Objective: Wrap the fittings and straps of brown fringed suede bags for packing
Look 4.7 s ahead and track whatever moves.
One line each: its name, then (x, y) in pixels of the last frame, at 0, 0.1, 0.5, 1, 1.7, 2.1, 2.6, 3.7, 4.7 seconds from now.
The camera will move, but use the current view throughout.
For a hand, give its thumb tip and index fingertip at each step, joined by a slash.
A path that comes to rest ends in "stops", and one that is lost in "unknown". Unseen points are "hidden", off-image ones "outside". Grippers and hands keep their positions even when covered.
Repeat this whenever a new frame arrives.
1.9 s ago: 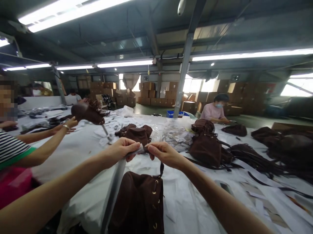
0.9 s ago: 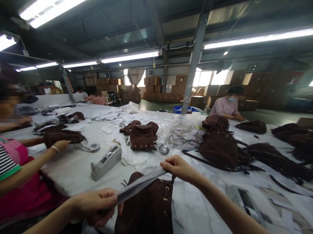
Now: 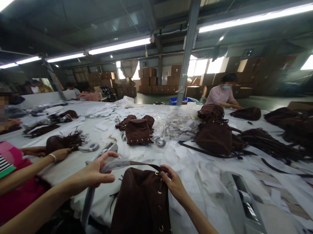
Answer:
brown fringed suede bag: (142, 203) (142, 201) (142, 209) (147, 209) (142, 207) (145, 210) (147, 215) outside outside
long translucent plastic sleeve: (93, 185) (91, 187) (87, 223) (97, 207) (116, 194) (117, 197) (122, 193) outside outside
left hand: (117, 172)/(119, 160) (116, 172)/(117, 162) (112, 195)/(108, 211) (129, 180)/(122, 187) (149, 167)/(140, 171) (152, 173)/(143, 180) (156, 172)/(147, 176) outside outside
right hand: (160, 173)/(159, 169) (159, 171)/(158, 171) (160, 172)/(163, 180) (159, 172)/(162, 181) (159, 186)/(158, 172) (161, 182)/(157, 172) (160, 176)/(156, 171) outside/(129, 188) outside

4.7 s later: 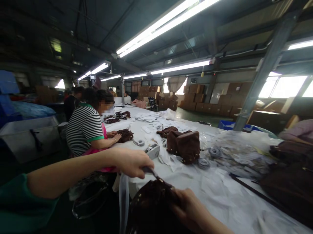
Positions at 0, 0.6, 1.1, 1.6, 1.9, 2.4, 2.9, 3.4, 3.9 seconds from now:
brown fringed suede bag: (154, 209) (200, 211) (197, 214) (194, 217) (192, 223) (192, 219) (193, 216) stops
long translucent plastic sleeve: (124, 195) outside (223, 228) (169, 224) (165, 219) (168, 220) (165, 227) (167, 224) outside
left hand: (145, 178)/(150, 177) outside/(225, 229) (220, 228)/(212, 223) (197, 230)/(193, 231) (188, 219)/(181, 222) (195, 231)/outside outside (189, 232)/(183, 232) outside
right hand: (170, 199)/(172, 207) outside/(217, 233) unknown

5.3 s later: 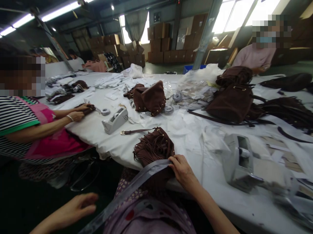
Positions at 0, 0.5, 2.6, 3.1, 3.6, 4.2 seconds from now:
brown fringed suede bag: (155, 156) (157, 154) (163, 152) (161, 153) (159, 155) (156, 154)
long translucent plastic sleeve: (130, 189) (138, 182) (129, 164) (90, 185) (120, 199) (155, 176)
left hand: (109, 194)/(113, 188) (172, 168)/(166, 170) (80, 179)/(83, 178) outside/(17, 209) unknown
right hand: (170, 163)/(167, 160) (174, 167)/(172, 160) (187, 152)/(188, 152) unknown

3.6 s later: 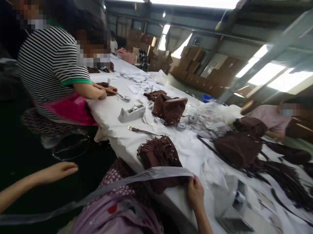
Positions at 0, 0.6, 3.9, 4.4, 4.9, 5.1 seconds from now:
long translucent plastic sleeve: (112, 186) (156, 181) (133, 187) (139, 194) (144, 201) (142, 196)
right hand: (191, 173)/(188, 173) (192, 181)/(190, 177) (136, 191)/(135, 181) unknown

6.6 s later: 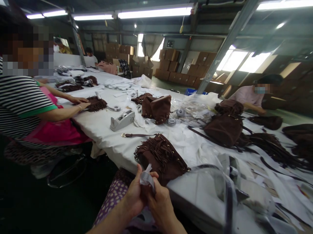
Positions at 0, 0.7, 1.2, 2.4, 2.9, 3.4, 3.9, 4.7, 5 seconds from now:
long translucent plastic sleeve: (148, 179) (152, 177) (155, 180) (145, 181) (147, 184) (149, 176) (152, 175) (150, 168) (156, 172)
left hand: (141, 164)/(155, 175) (148, 161)/(161, 166) (152, 165)/(164, 172) (130, 179)/(141, 176) (133, 181)/(140, 176) (145, 162)/(142, 169) (143, 159)/(141, 169) (146, 155)/(142, 151) (153, 158)/(159, 162)
right hand: (145, 184)/(144, 182) (152, 182)/(150, 177) (152, 185)/(153, 180) (153, 184)/(154, 195) (150, 184)/(151, 195) (152, 181)/(153, 179) (158, 177)/(159, 164) (152, 170)/(151, 161) (154, 172)/(155, 176)

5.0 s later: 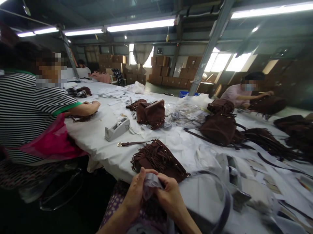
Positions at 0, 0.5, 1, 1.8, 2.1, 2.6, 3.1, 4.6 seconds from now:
long translucent plastic sleeve: (152, 183) (151, 177) (152, 174) (178, 212) (160, 162) (163, 153) (165, 148) (163, 154)
left hand: (147, 168)/(155, 170) (144, 162)/(146, 170) (146, 159)/(148, 170) (170, 166)/(166, 168) (154, 145)/(156, 150) (155, 130)/(161, 139) (158, 126)/(162, 133) (154, 130)/(157, 138)
right hand: (150, 183)/(150, 188) (149, 181)/(150, 170) (153, 178)/(157, 174) (160, 174)/(162, 174) (160, 164)/(162, 166) (164, 156)/(162, 156) (165, 153)/(166, 155) (165, 159)/(166, 164)

